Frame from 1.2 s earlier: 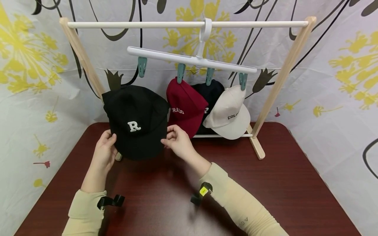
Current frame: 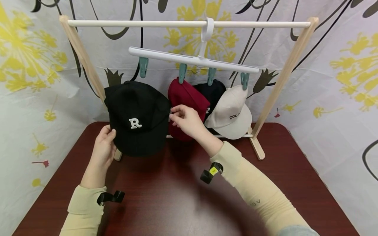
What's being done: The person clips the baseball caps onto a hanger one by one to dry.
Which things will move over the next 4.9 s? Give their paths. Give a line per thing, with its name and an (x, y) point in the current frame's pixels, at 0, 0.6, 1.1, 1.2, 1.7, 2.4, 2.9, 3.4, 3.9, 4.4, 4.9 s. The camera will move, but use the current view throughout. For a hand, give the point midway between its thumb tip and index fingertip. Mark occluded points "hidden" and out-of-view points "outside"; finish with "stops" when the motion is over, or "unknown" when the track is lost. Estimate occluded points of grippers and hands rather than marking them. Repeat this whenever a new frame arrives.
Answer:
black baseball cap with white R: (138, 118) (139, 118) (141, 121) (141, 121) (141, 122) (141, 123) (142, 124) (142, 124) (139, 126) stops
right hand: (173, 113) (171, 92) (163, 79) (161, 77) (153, 71) (149, 68) (149, 71) (150, 73) (151, 75) (151, 78) (148, 81)

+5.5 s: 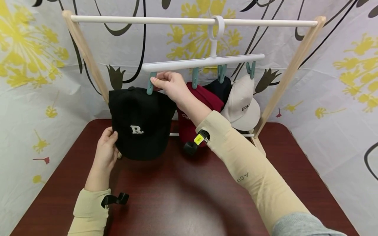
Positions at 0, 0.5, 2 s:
black baseball cap with white R: (141, 123) (143, 123) (148, 120)
right hand: (155, 78) (156, 77) (170, 89)

